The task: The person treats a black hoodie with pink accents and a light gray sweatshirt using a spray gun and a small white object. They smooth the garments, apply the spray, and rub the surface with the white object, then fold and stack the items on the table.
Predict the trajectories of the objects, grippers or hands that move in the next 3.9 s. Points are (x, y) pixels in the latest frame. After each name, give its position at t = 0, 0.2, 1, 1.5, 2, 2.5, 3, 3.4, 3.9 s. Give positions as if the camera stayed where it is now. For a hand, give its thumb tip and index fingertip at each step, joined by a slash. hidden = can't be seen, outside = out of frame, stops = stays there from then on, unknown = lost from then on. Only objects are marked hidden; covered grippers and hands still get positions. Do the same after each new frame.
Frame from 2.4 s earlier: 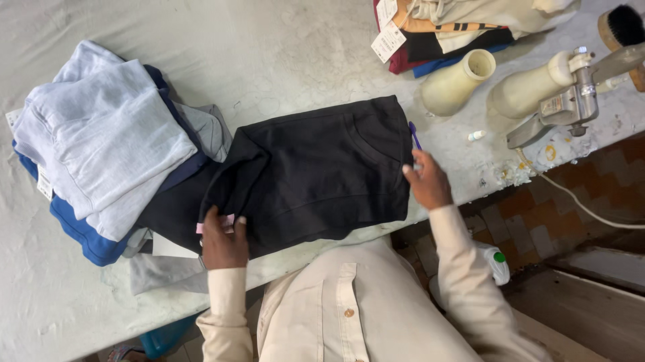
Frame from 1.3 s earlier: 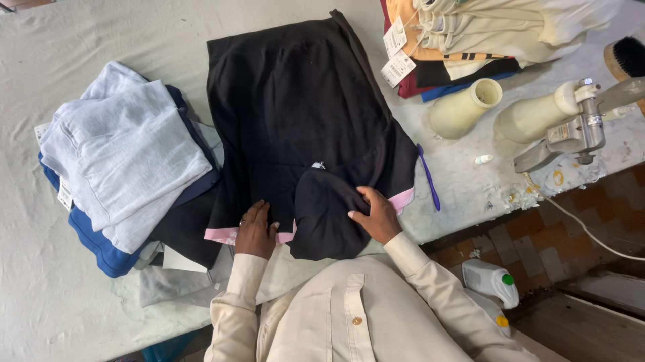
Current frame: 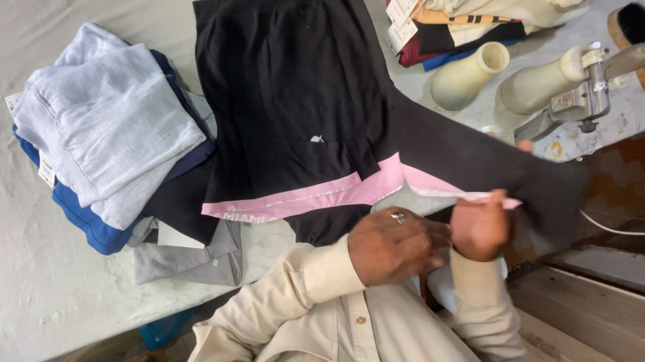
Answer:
black hoodie with pink accents: (302, 121) (306, 117) (308, 102) (312, 105) (304, 107) (306, 112) (305, 97) (316, 127) (330, 145)
left hand: (424, 253)/(424, 236) (379, 187)/(373, 172) (351, 178)/(341, 177) outside (317, 178)/(324, 139) (250, 203)/(249, 185) (243, 199)/(226, 199) (183, 244)/(163, 214) (245, 143)/(200, 114)
right hand: (497, 195)/(511, 149) (628, 171)/(610, 131) outside (468, 129)/(459, 121) (354, 253)/(318, 244) (350, 158)/(344, 148) (412, 155)/(388, 172) (460, 179)/(460, 174) (444, 106)/(426, 105)

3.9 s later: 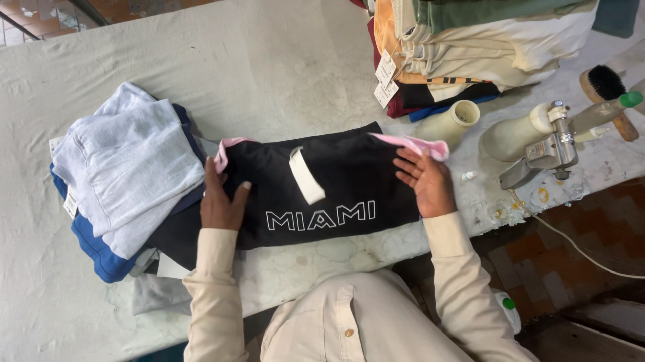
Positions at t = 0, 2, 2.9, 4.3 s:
black hoodie with pink accents: (322, 189) outside hidden hidden
light gray sweatshirt: (129, 169) (129, 169) (129, 169) (310, 308)
left hand: (247, 186)/(209, 160) outside (198, 195)/(172, 178) (124, 275)/(105, 241)

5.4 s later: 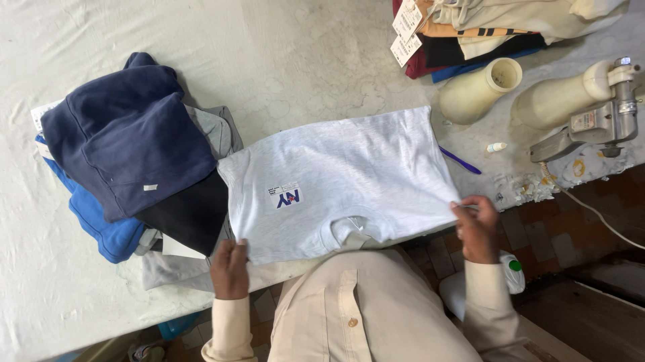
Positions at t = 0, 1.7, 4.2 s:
light gray sweatshirt: (338, 186) (328, 165) (318, 160)
left hand: (241, 241)/(242, 252) (281, 243)/(265, 231) outside
right hand: (452, 202)/(461, 199) (437, 231)/(455, 221) (461, 52)/(470, 26)

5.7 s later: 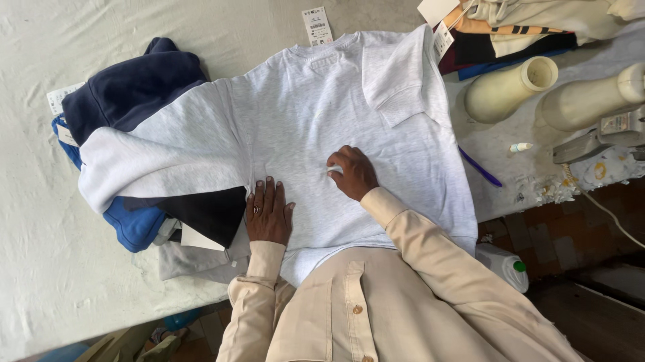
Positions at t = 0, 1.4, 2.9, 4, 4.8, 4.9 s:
light gray sweatshirt: (333, 156) (349, 161) (334, 150) (341, 165) stops
spray gun: (608, 119) (608, 119) (633, 154) (414, 275) (414, 279) (410, 281)
left hand: (291, 204)/(278, 185) (351, 254)/(357, 223) (281, 168)/(274, 178) (288, 170)/(281, 177) stops
right hand: (328, 174)/(331, 165) (494, 229)/(504, 227) (598, 161)/(615, 157) (400, 306)/(422, 284) (404, 312)/(422, 287) (401, 317)/(419, 290)

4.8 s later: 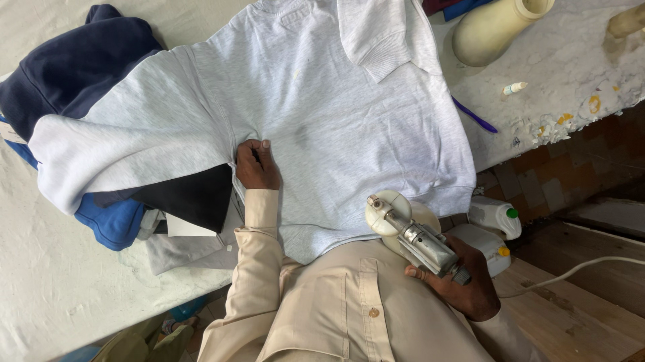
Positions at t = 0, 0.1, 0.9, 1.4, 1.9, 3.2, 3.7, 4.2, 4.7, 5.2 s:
spray gun: (415, 237) (411, 240) (424, 244) (428, 243) (435, 235) (413, 188) (408, 189) (407, 188) (408, 187) (413, 195)
left hand: (266, 140)/(261, 148) (265, 141)/(260, 148) (262, 141)/(259, 148) (263, 140)/(259, 148) (273, 142)/(266, 149) (284, 52)/(277, 59) (278, 50)/(276, 58) (276, 49)/(274, 58) stops
right hand: (407, 272)/(424, 245) (406, 277)/(420, 248) (410, 275)/(430, 251) (415, 276)/(433, 251) (420, 268)/(439, 245) (399, 226)/(420, 200) (396, 227)/(418, 202) (396, 225)/(417, 200) (396, 225)/(415, 200) (406, 230)/(422, 207)

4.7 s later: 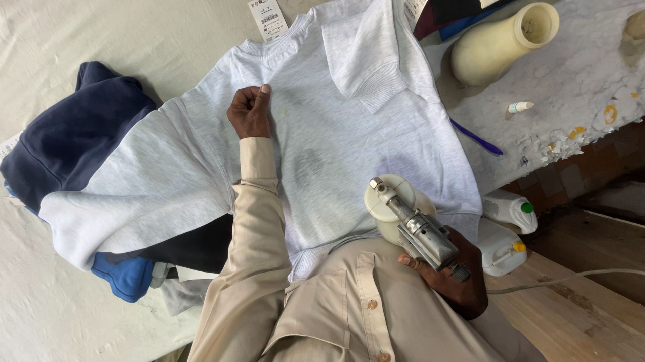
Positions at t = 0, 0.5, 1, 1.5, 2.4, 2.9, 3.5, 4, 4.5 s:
light gray sweatshirt: (326, 151) (324, 151) (329, 145) (320, 150) (309, 151) stops
spray gun: (410, 223) (417, 227) (629, 188) (628, 47) (609, 57) stops
left hand: (266, 83)/(264, 93) (264, 81)/(264, 90) (313, 177)/(302, 163) (362, 221)/(356, 211) (281, 98)/(276, 102) (283, 101)/(280, 106) (283, 100)/(281, 107) (292, 117)/(276, 117) (286, 136)/(274, 144)
right hand: (401, 258)/(419, 231) (412, 259)/(428, 234) (576, 213)/(597, 204) (591, 50)/(625, 42) (291, 111)/(292, 100) (298, 114)/(295, 105) (299, 109)/(297, 106) (296, 98)/(302, 88) (293, 101)/(300, 91)

